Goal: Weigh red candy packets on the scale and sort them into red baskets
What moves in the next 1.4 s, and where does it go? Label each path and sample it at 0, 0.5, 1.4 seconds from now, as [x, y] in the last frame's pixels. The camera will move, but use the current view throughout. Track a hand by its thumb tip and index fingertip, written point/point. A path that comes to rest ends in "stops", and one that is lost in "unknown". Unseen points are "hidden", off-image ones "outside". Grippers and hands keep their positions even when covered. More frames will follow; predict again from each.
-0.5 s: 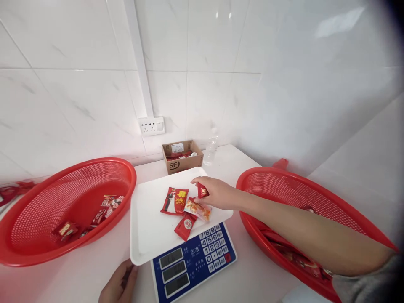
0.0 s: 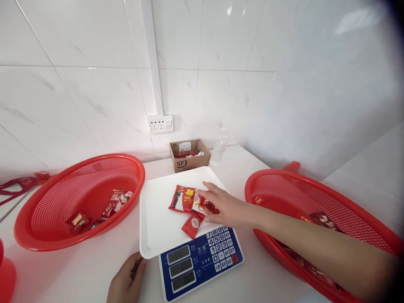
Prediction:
right hand: [205, 220]/[196, 190] [182, 229]/[177, 200] [246, 237]/[234, 222]

